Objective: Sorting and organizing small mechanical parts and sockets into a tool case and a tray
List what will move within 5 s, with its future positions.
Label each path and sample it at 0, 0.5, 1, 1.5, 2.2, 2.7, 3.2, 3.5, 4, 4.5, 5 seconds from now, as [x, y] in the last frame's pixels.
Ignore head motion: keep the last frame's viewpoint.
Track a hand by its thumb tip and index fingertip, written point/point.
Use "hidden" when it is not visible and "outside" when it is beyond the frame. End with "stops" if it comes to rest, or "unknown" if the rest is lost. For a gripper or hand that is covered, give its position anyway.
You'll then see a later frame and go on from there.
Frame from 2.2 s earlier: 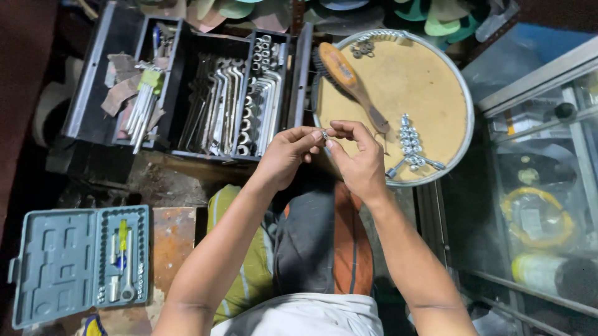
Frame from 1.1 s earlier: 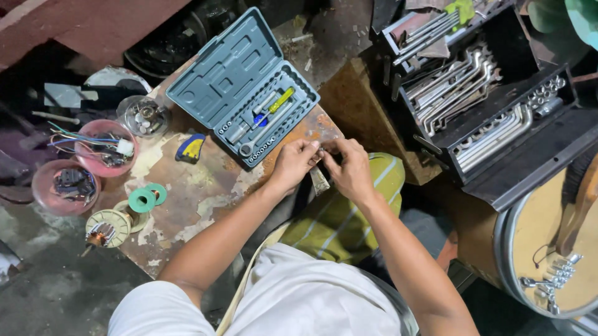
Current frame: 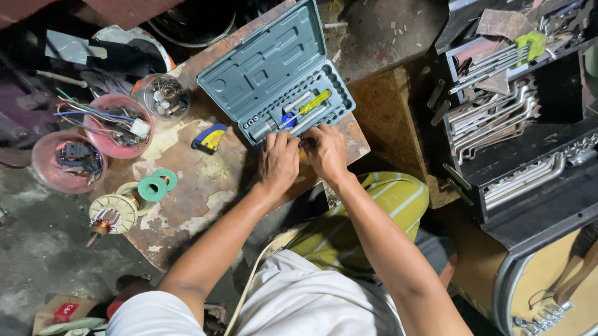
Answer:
left hand: [297, 149]/[299, 141] [275, 140]/[272, 125] [257, 140]/[253, 126] [251, 132]/[251, 126] [250, 140]/[246, 133] [254, 138]/[251, 131] [264, 135]/[266, 127] [266, 132]/[268, 127] [266, 137]/[272, 125] [277, 146]/[275, 133] [413, 180]/[420, 168]
right hand: [302, 144]/[306, 140] [280, 133]/[283, 129] [259, 129]/[263, 125] [257, 127]/[261, 125] [253, 135]/[256, 128] [257, 136]/[256, 126] [272, 139]/[271, 128] [273, 137]/[271, 130] [276, 140]/[271, 128] [292, 142]/[286, 129] [416, 178]/[420, 162]

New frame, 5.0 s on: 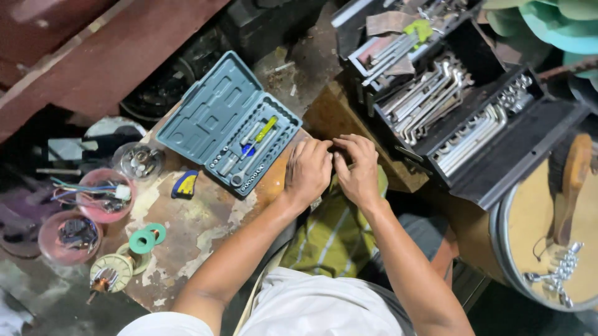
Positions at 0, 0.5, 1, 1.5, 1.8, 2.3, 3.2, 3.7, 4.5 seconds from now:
small chrome socket: hidden hidden hidden hidden hidden outside [476, 248] [461, 296] [457, 315]
left hand: [330, 156]/[331, 144] [468, 200]/[479, 191] [565, 254]/[580, 248] [582, 244]/[577, 239] [576, 246]/[575, 239] outside [469, 258]/[472, 241] [446, 292]/[455, 275] [446, 307]/[448, 295]
right hand: [336, 155]/[332, 140] [472, 201]/[479, 188] [577, 254]/[587, 249] [573, 250]/[574, 241] [580, 253]/[581, 241] [596, 270]/outside [466, 256]/[488, 242] [457, 312]/[471, 302] [454, 335]/[469, 323]

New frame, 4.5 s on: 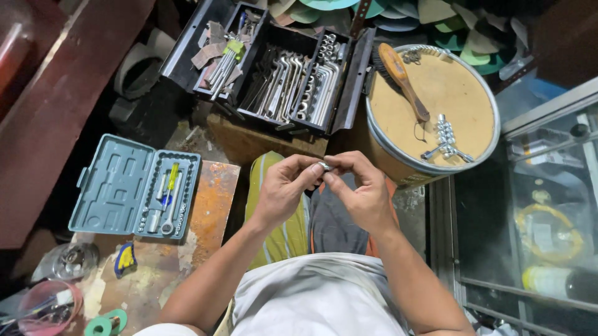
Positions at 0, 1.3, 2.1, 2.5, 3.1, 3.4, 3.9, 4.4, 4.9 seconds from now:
small chrome socket: [325, 166] [131, 216] hidden hidden hidden hidden hidden hidden hidden
left hand: [320, 169]/[323, 164] [137, 220]/[141, 218] [131, 228]/[126, 222] [129, 227]/[123, 221] [123, 222]/[116, 217] [154, 197]/[146, 189] [238, 152]/[235, 142] [357, 146]/[359, 138] [425, 158]/[426, 151]
right hand: [324, 176]/[325, 161] [129, 217]/[122, 214] [123, 220]/[121, 217] [127, 217]/[123, 214] [129, 202]/[121, 200] [154, 183]/[146, 176] [246, 146]/[242, 135] [366, 151]/[369, 141] [446, 159]/[449, 150]

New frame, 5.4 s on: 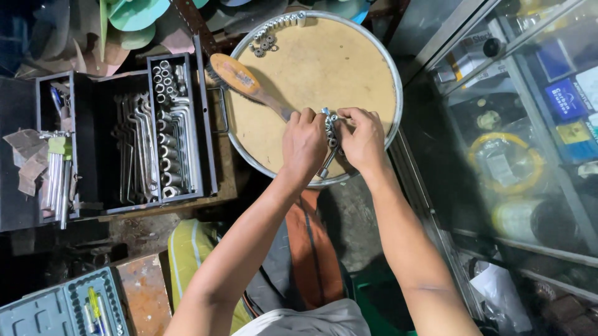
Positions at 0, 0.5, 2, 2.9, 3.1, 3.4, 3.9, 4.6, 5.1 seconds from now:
small chrome socket: hidden hidden hidden [186, 181] [155, 240] [134, 324] outside outside outside
left hand: [323, 124]/[322, 123] [323, 125]/[322, 128] [256, 55]/[255, 56] [189, 185]/[190, 166] [164, 245]/[165, 226] [145, 322]/[143, 307] outside outside outside
right hand: [336, 125]/[338, 115] [333, 120]/[331, 110] [269, 56]/[268, 60] [188, 191]/[179, 180] [154, 252]/[138, 243] outside/[116, 333] outside outside outside

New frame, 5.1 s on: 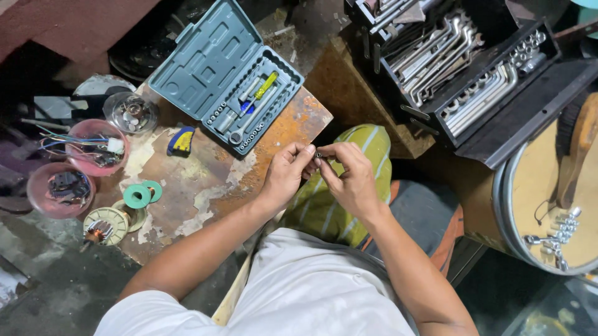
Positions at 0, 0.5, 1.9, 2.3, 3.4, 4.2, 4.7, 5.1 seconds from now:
small chrome socket: [317, 154] [254, 123] hidden hidden hidden hidden hidden hidden
left hand: [312, 149]/[314, 157] [250, 131]/[251, 127] [220, 119]/[218, 102] [262, 116]/[261, 103] [512, 228]/[519, 224] [575, 238]/[580, 236] outside [585, 148]/outside
right hand: [317, 158]/[318, 150] [255, 125]/[254, 117] [223, 108]/[223, 99] [272, 110]/[271, 99] [520, 238]/[532, 232] [579, 252]/[587, 246] [592, 209]/outside outside

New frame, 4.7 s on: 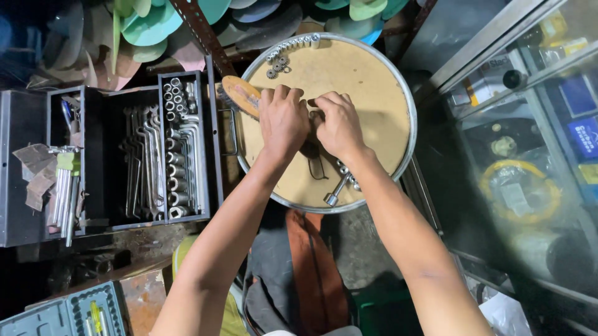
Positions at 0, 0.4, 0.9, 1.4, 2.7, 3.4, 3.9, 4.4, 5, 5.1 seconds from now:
small chrome socket: hidden hidden hidden [282, 66] outside outside outside outside outside outside
left hand: [303, 103]/[301, 96] [277, 77]/[266, 58] [275, 67]/[273, 63] [276, 70]/[270, 64] outside/[176, 323] outside outside outside outside outside
right hand: [313, 114]/[310, 107] [286, 80]/[285, 74] [289, 72]/[283, 67] [285, 76]/[278, 62] outside outside outside outside outside outside

